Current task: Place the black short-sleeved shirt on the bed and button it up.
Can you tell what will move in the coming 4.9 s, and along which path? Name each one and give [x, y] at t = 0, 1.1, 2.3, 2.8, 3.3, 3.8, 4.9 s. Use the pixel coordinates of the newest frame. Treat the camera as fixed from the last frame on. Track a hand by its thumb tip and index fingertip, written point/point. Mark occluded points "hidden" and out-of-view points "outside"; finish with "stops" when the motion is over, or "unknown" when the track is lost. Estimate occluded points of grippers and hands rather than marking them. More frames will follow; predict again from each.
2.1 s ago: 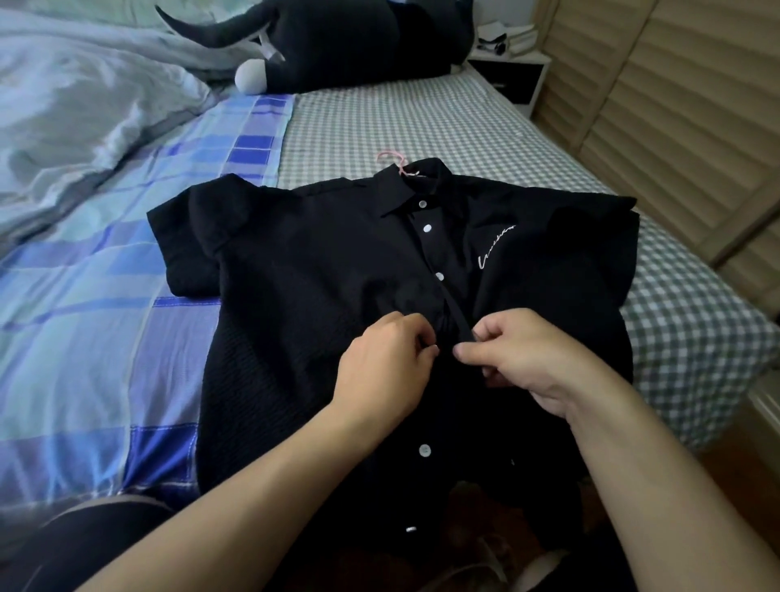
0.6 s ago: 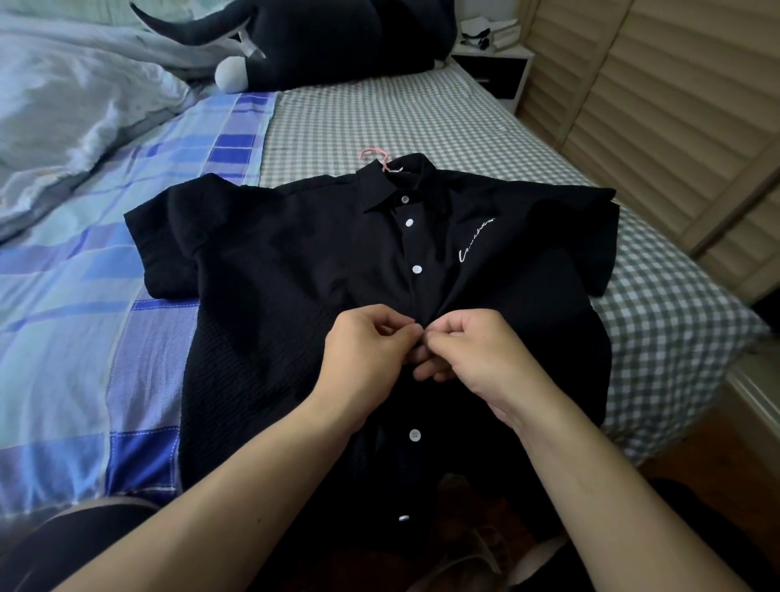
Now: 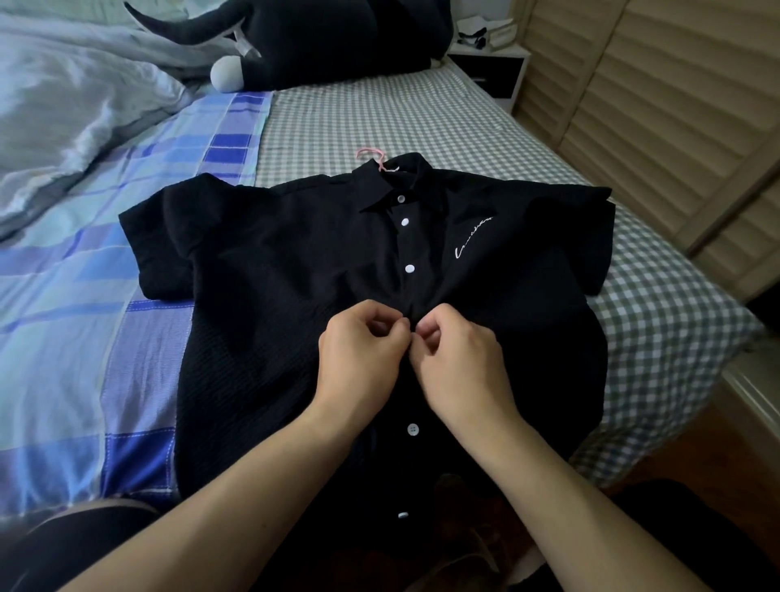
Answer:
black short-sleeved shirt: [400, 317] [400, 320] [394, 256] [384, 289] [384, 289] [388, 280] [386, 275]
pink clothes hanger: [381, 165] [381, 165] [403, 122] stops
left hand: [402, 319]/[407, 324] [382, 320]/[376, 297] [374, 230]/[362, 203] [383, 400]/[377, 333] [361, 303]/[370, 296] [386, 282]/[380, 282] [385, 278]/[388, 284]
right hand: [407, 333]/[418, 339] [456, 285]/[449, 299] [420, 144]/[425, 131] [482, 329]/[488, 303] [449, 346]/[478, 374] [422, 281]/[432, 293] [391, 281]/[389, 282]

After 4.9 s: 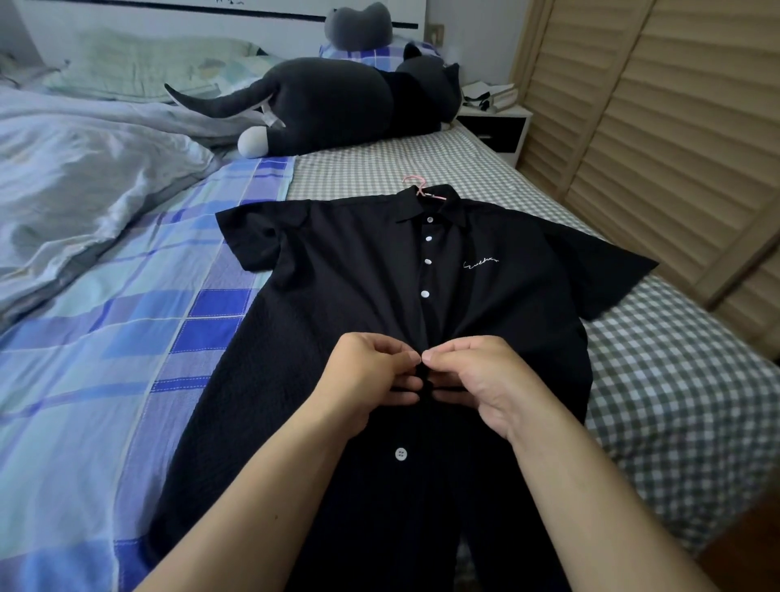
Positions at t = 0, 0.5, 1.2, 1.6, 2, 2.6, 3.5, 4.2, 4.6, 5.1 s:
black short-sleeved shirt: [414, 348] [411, 346] [411, 342] [414, 350] [417, 362] stops
left hand: [415, 354]/[419, 361] [407, 348]/[413, 356] [410, 339]/[408, 338] [400, 346]/[415, 343] [413, 447]/[403, 428] [390, 454]/[397, 452] [394, 446]/[395, 450] [405, 452]/[400, 454] stops
right hand: [421, 357]/[419, 358] [415, 359]/[415, 364] [417, 354]/[413, 361] [422, 350]/[435, 376] [418, 465]/[439, 437] [439, 456]/[461, 464] [404, 433]/[408, 451] [409, 461]/[405, 457] [407, 456]/[416, 459] [407, 441]/[421, 453]

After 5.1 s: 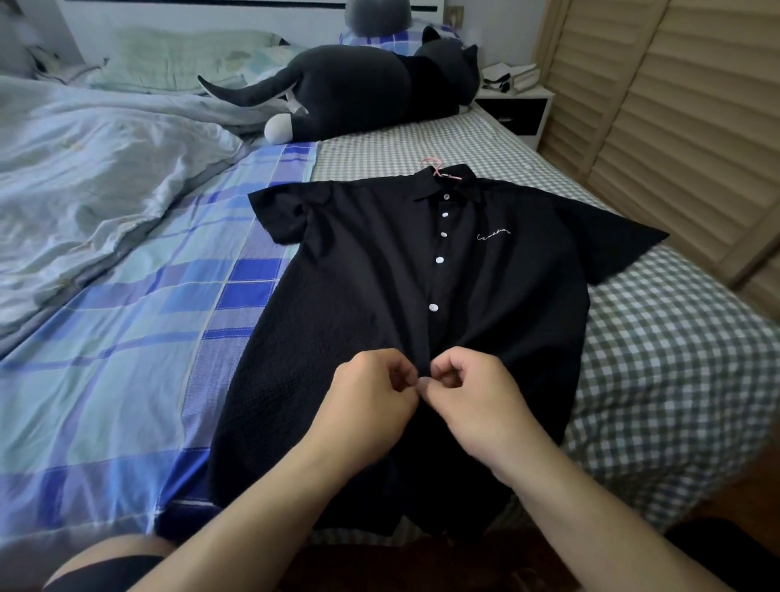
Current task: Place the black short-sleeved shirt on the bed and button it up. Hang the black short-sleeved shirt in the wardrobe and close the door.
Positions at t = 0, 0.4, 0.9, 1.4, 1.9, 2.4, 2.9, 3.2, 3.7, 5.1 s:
black short-sleeved shirt: [427, 317] [427, 318] [427, 317] [424, 316] [429, 321] [434, 319] [437, 300] [438, 280] outside hidden
pink clothes hanger: [438, 172] [438, 172] [438, 172] [438, 172] [438, 172] [438, 172] [434, 172] [440, 149] outside hidden
left hand: [413, 387]/[416, 390] [410, 386]/[410, 385] [409, 386]/[415, 383] [408, 374]/[403, 370] [413, 378]/[408, 373] [382, 299]/[391, 302] [374, 234]/[366, 225] [363, 245]/[357, 242] outside unknown
right hand: [420, 379]/[432, 387] [413, 384]/[418, 388] [421, 393]/[416, 393] [408, 387]/[419, 391] [425, 388]/[427, 394] [501, 249]/[502, 263] [500, 182]/[498, 175] [496, 172]/[502, 181] outside unknown

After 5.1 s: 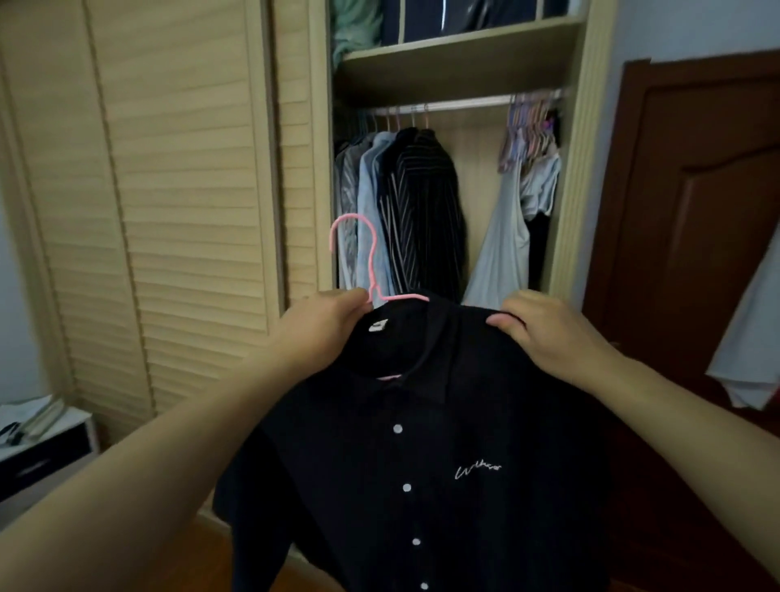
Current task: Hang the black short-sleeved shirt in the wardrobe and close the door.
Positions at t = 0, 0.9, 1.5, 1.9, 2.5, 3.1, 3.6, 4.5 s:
black short-sleeved shirt: [414, 476] [535, 331] [452, 227] [446, 209] [441, 227] [428, 237] [426, 246] hidden
pink clothes hanger: [373, 293] [514, 169] [434, 138] [438, 124] [433, 136] [427, 137] [427, 137] hidden
slatted wooden sliding wardrobe door: [299, 207] [299, 207] [299, 207] [299, 207] [299, 207] [310, 204] [321, 208] [407, 215]
left hand: [369, 306]/[352, 315] [429, 243]/[420, 228] [365, 210]/[362, 194] [356, 214]/[348, 193] [353, 210]/[346, 189] [330, 247]/[318, 245] [372, 247]/[365, 245] [463, 255]/[461, 252]
right hand: [492, 314]/[510, 329] [574, 184]/[579, 201] [464, 146]/[468, 152] [458, 126]/[467, 124] [443, 161]/[454, 143] [442, 215]/[437, 186] [439, 234]/[431, 211] [573, 226]/[594, 211]

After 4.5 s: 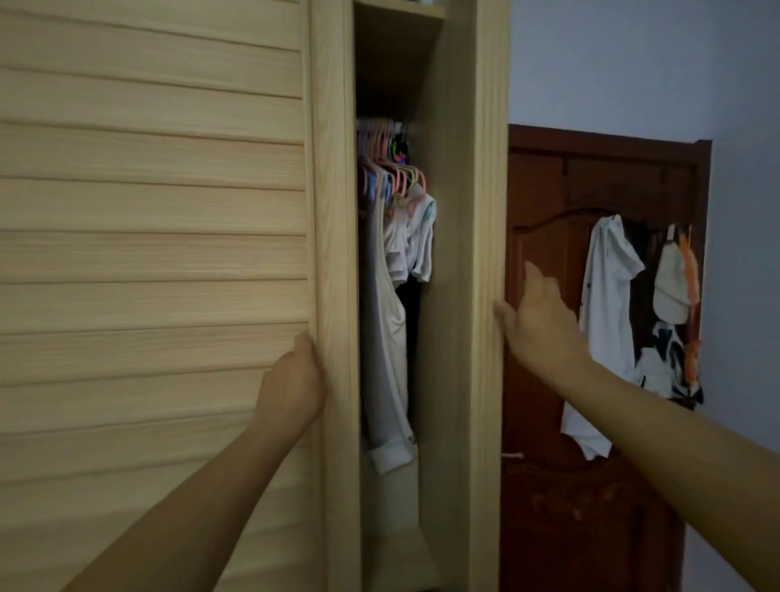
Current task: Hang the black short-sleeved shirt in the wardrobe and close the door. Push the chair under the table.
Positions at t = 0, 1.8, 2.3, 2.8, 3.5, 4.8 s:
slatted wooden sliding wardrobe door: [171, 299] [224, 382] hidden hidden hidden hidden
left hand: [314, 362]/[310, 356] [285, 399]/[296, 398] outside unknown

